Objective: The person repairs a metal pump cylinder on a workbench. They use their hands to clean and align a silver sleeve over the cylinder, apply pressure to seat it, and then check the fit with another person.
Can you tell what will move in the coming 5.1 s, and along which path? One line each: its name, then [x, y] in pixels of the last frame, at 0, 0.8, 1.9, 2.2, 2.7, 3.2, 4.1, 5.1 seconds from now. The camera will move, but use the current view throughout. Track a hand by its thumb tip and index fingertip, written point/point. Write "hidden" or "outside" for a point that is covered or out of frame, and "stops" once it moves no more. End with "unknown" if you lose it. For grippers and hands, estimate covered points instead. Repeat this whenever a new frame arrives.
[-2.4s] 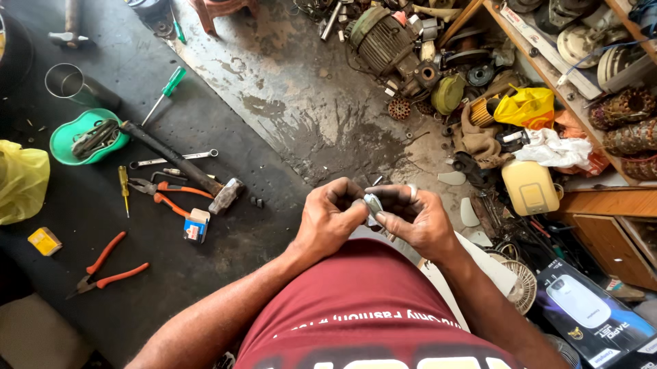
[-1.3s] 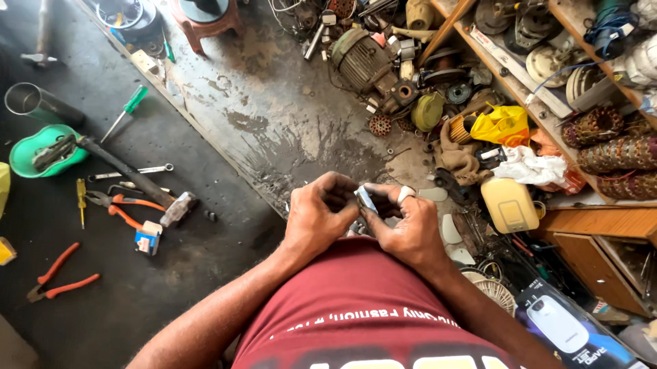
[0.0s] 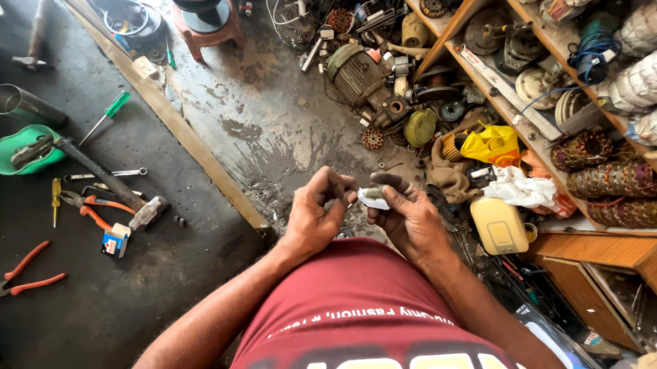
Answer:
small pale blue wrapper: [373, 201] [363, 209] [295, 224] [264, 227] [330, 192] [354, 203] stops
grey-green putty lump: [374, 193] [361, 201] [286, 217] [236, 229] [150, 240] hidden hidden [158, 219]
small black putty piece: [180, 221] [180, 221] [180, 221] [180, 221] [180, 221] [139, 213] [95, 205] [101, 199]
left hand: [348, 195]/[338, 195] [350, 210]/[355, 190] [272, 223]/[282, 209] [236, 239]/[240, 220] [150, 237]/[147, 227] [171, 215]/[155, 207] [167, 222]/[155, 209] [161, 222]/[147, 208]
right hand: [390, 188]/[376, 179] [375, 215]/[372, 184] [310, 211]/[302, 202] [267, 213]/[262, 204] [341, 165]/[341, 158] [280, 135]/[278, 125] [173, 212]/[170, 199] [171, 209]/[175, 200]

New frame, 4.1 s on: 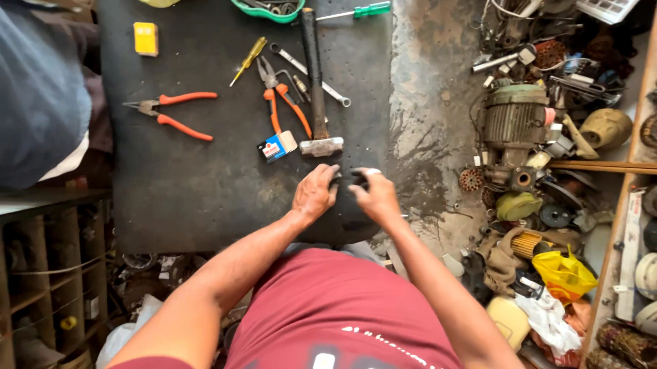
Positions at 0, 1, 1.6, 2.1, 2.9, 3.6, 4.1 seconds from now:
grey-green putty lump: hidden [332, 177] [334, 175] [360, 176] [430, 283] [491, 296] [491, 293]
small black putty piece: [360, 181] [357, 173] [343, 176] [365, 179] hidden hidden hidden
left hand: [336, 185]/[337, 167] [330, 180]/[331, 161] [332, 178]/[330, 166] [353, 179]/[359, 169] [422, 300]/[435, 256] [506, 253]/[506, 278] [524, 248]/[524, 266]
right hand: [352, 186]/[356, 171] [344, 173]/[351, 167] [342, 177]/[341, 165] [366, 181]/[366, 166] [432, 292]/[423, 272] [489, 298]/[490, 285] [490, 304]/[505, 285]

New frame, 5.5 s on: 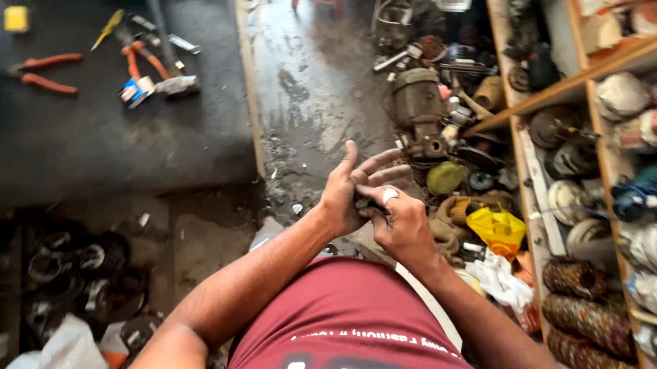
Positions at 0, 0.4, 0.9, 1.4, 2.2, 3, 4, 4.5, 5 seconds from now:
small blue and white cardboard box: [137, 91] [137, 91] [137, 91] [137, 91] [137, 91] [137, 91] [239, 116] [267, 139] [284, 59]
grey-green putty lump: [363, 203] [336, 203] [323, 229] [297, 224] [268, 140] hidden hidden hidden hidden
left hand: [345, 140]/[399, 153] [312, 150]/[360, 149] [314, 165]/[369, 177] [267, 162]/[320, 158] [255, 79]/[306, 100] [219, 64]/[210, 65] [262, 139]/[255, 143] [289, 165]/[284, 164] [301, 127]/[288, 125]
right hand: [372, 210]/[361, 187] [346, 204]/[329, 182] [340, 229]/[316, 211] [305, 234]/[292, 217] [274, 139]/[256, 120] [268, 112]/[275, 79] [360, 165]/[362, 155] unknown

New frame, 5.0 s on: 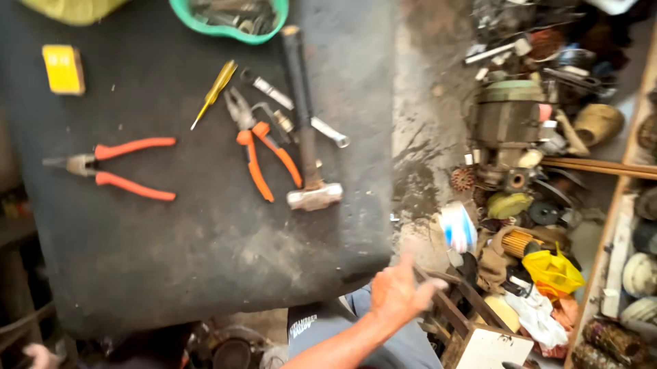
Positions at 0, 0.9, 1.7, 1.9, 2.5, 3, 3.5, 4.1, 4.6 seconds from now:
small blue and white cardboard box: [458, 227] [459, 99] stops
grey-green putty lump: hidden outside [537, 368] [532, 360] outside outside outside outside outside
left hand: [436, 287]/[408, 258] [594, 310]/[652, 296] [571, 270]/[614, 253] [591, 279]/[632, 244] [634, 326]/[638, 343] outside unknown
right hand: [515, 358]/[518, 344] outside outside [514, 350]/[528, 328] [494, 297]/[484, 271] outside outside outside outside

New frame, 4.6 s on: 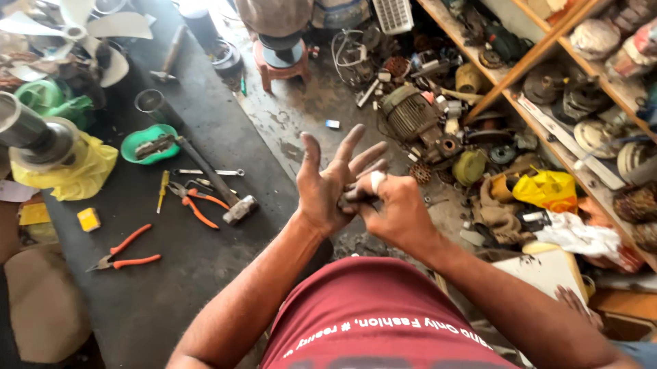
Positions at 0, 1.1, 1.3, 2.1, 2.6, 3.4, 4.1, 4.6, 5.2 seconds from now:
grey-green putty lump: [348, 199] [360, 252] [361, 259] [276, 213] [225, 186] [249, 179] hidden hidden hidden
left hand: [297, 136]/[361, 127] [317, 207]/[356, 173] [320, 203]/[359, 176] [224, 166]/[277, 141] [177, 141]/[242, 116] [200, 124]/[268, 112] [260, 143]/[298, 135] [246, 141]/[289, 130] [246, 151]/[279, 124]
right hand: [352, 202]/[350, 194] [379, 256]/[369, 242] [372, 262]/[360, 246] [279, 221]/[274, 209] [242, 189]/[222, 171] [251, 186]/[249, 175] [297, 150]/[302, 145] [221, 153]/[269, 95] [250, 143]/[269, 102]

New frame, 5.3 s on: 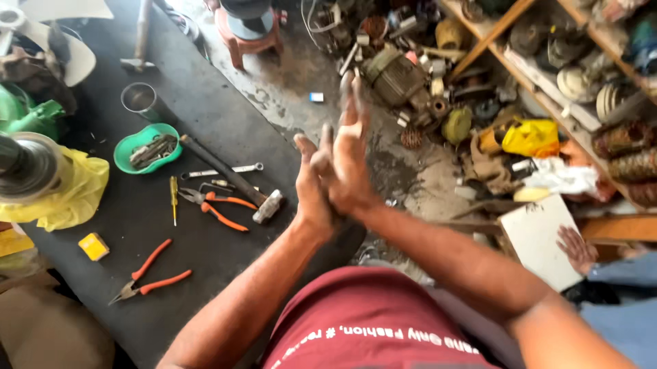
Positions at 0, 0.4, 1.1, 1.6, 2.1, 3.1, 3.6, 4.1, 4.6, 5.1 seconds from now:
grey-green putty lump: hidden hidden [318, 187] [357, 197] [369, 225] [435, 207] [473, 221] [464, 234] [408, 201] [364, 215]
left hand: [300, 147]/[329, 117] [278, 138]/[333, 115] [268, 136]/[320, 107] [333, 141]/[360, 109] [313, 178]/[363, 120] [395, 146]/[454, 119] [433, 182]/[445, 112] [413, 211]/[400, 128] [372, 163]/[406, 122] [316, 202]/[317, 133]
right hand: [314, 147]/[343, 93] [329, 143]/[332, 93] [349, 114]/[320, 73] [374, 215]/[372, 199] [385, 223]/[376, 208] [451, 225]/[446, 201] [474, 225]/[467, 211] [480, 237]/[470, 225] [404, 208]/[399, 199] [369, 216]/[358, 206]

